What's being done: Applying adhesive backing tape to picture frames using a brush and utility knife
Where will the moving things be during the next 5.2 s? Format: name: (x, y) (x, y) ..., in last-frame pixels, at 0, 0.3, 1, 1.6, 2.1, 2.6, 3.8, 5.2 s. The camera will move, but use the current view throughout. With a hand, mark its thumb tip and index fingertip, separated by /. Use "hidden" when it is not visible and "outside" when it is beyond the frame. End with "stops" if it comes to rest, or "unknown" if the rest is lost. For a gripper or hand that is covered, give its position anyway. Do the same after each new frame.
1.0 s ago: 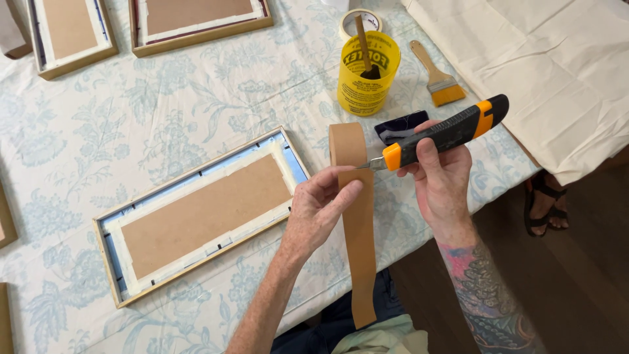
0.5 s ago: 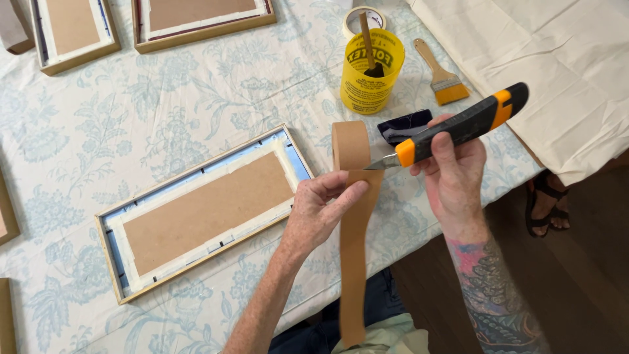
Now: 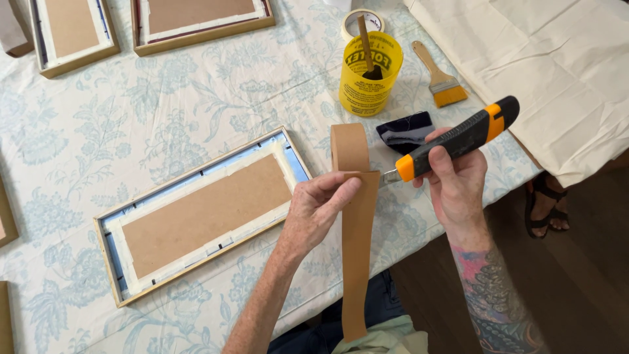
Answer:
black and orange utility knife: (454, 142) (452, 149) (565, 157) (476, 190) (478, 194) (480, 214) (431, 177) (471, 153)
brown paper tape strip: (356, 252) (365, 249) (367, 246) (370, 248) (364, 250) (365, 248) (362, 252) (342, 223)
left hand: (356, 185)/(363, 184) (361, 181)/(366, 165) (349, 184)/(355, 180) (353, 187)/(358, 177) (356, 191)/(358, 174) (342, 178)/(354, 182) (362, 192)/(359, 202) (334, 122)/(326, 103)
right hand: (435, 148)/(428, 141) (433, 153)/(426, 145) (618, 185)/(568, 152) (488, 200)/(490, 166) (464, 207)/(476, 179) (473, 234)/(460, 197) (431, 189)/(416, 155) (445, 157)/(452, 127)

